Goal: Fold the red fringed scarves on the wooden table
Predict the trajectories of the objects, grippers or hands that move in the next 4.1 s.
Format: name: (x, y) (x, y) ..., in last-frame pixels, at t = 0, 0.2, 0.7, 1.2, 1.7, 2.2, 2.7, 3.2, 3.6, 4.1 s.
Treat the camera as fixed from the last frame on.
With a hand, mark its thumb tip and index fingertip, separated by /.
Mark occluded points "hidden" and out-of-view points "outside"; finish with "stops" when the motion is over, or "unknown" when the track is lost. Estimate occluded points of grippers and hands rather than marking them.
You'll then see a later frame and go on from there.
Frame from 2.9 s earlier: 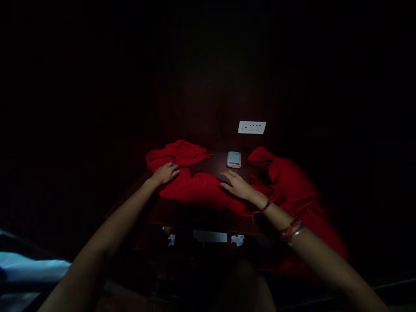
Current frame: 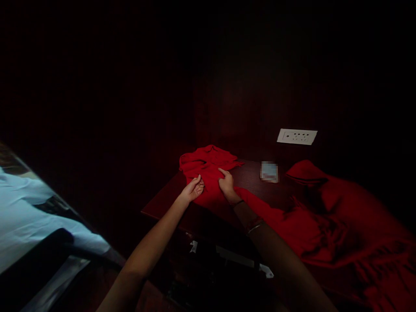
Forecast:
red fringed scarf: (252, 205) (252, 204) (252, 205) (255, 207) (253, 206) (253, 205) (253, 208) (252, 205) (255, 203) (241, 206)
left hand: (202, 175)/(200, 181) (200, 179)/(197, 182) (199, 189)/(192, 187) (193, 195)/(183, 185) (196, 192)/(191, 185) (193, 205)/(190, 189) (197, 195)/(194, 184) (209, 189)/(211, 180) (208, 189)/(210, 181) (205, 186)/(206, 182)

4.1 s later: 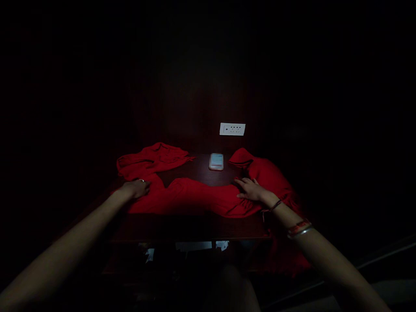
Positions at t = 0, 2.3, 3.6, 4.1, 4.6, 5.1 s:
red fringed scarf: (194, 197) (186, 191) (187, 190) (186, 190) (186, 190) (191, 196)
left hand: (154, 187)/(155, 182) (218, 203)/(218, 196) (218, 203)/(213, 185) (214, 203)/(211, 186) (212, 199)/(210, 186) (209, 187)/(207, 177)

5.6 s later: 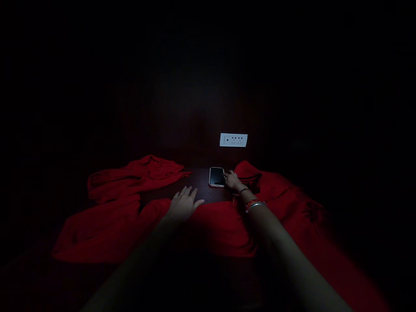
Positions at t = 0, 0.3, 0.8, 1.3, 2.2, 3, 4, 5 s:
red fringed scarf: (185, 227) (185, 227) (184, 227) (185, 230) (186, 233) (184, 235) stops
left hand: (202, 201)/(196, 190) (205, 206)/(201, 196) (217, 230)/(217, 209) (212, 218)/(214, 200) (205, 211)/(208, 206) (202, 213)/(205, 213) (220, 260)/(220, 221) (217, 241)/(214, 215)
right hand: (225, 177)/(222, 174) (222, 195)/(217, 189) (233, 211)/(229, 199) (240, 204)/(232, 197) (224, 254)/(221, 254) (216, 265)/(214, 267) (258, 220)/(249, 217) (299, 209)/(290, 193)

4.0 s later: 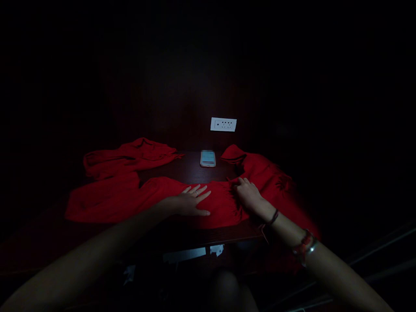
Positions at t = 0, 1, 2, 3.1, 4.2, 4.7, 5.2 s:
red fringed scarf: (181, 199) (179, 198) (179, 197) (198, 195) (184, 199) (180, 202) (195, 205)
left hand: (210, 216)/(210, 192) (208, 205)/(205, 188) (175, 223)/(204, 212) (73, 178)/(86, 173) (113, 220)/(121, 199) (93, 219)/(101, 197) (232, 180)/(233, 178)
right hand: (240, 188)/(234, 187) (273, 180)/(268, 169) (281, 195)/(278, 195) (170, 201)/(157, 193) (222, 191)/(220, 189) (254, 178)/(251, 181) (260, 185)/(245, 177)

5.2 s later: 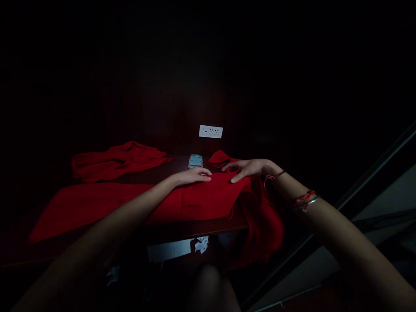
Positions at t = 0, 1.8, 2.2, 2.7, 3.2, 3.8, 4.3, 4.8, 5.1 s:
left hand: (212, 179)/(214, 178) (141, 191)/(139, 184) (156, 184)/(154, 183) (191, 185)/(191, 188) (190, 186)/(190, 190) (189, 188)/(186, 192) (189, 188)/(186, 191) (201, 206)/(204, 201) (200, 213)/(202, 214)
right hand: (232, 183)/(224, 177) (207, 191)/(210, 192) (209, 185)/(205, 185) (207, 181)/(207, 184) (206, 185)/(207, 186) (231, 184)/(226, 185) (269, 168)/(271, 169) unknown

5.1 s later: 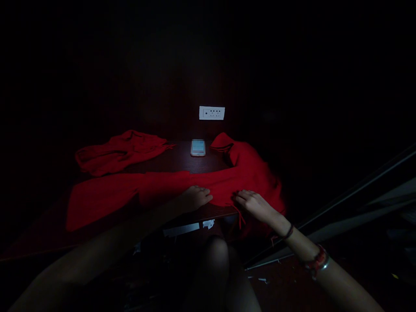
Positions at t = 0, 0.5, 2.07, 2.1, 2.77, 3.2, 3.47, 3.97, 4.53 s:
left hand: (205, 200)/(208, 201) (208, 200)/(212, 200) (197, 199)/(198, 202) (198, 199)/(198, 201) (193, 205)/(192, 207) (202, 205)/(202, 203) (201, 206)/(203, 207) (193, 208)/(194, 211) (210, 204)/(213, 186)
right hand: (241, 202)/(234, 200) (234, 210)/(230, 204) (228, 217)/(224, 199) (224, 216)/(221, 199) (235, 197)/(233, 198) (240, 215)/(231, 203) (222, 205)/(219, 204) (241, 207)/(231, 203) (249, 193)/(244, 194)

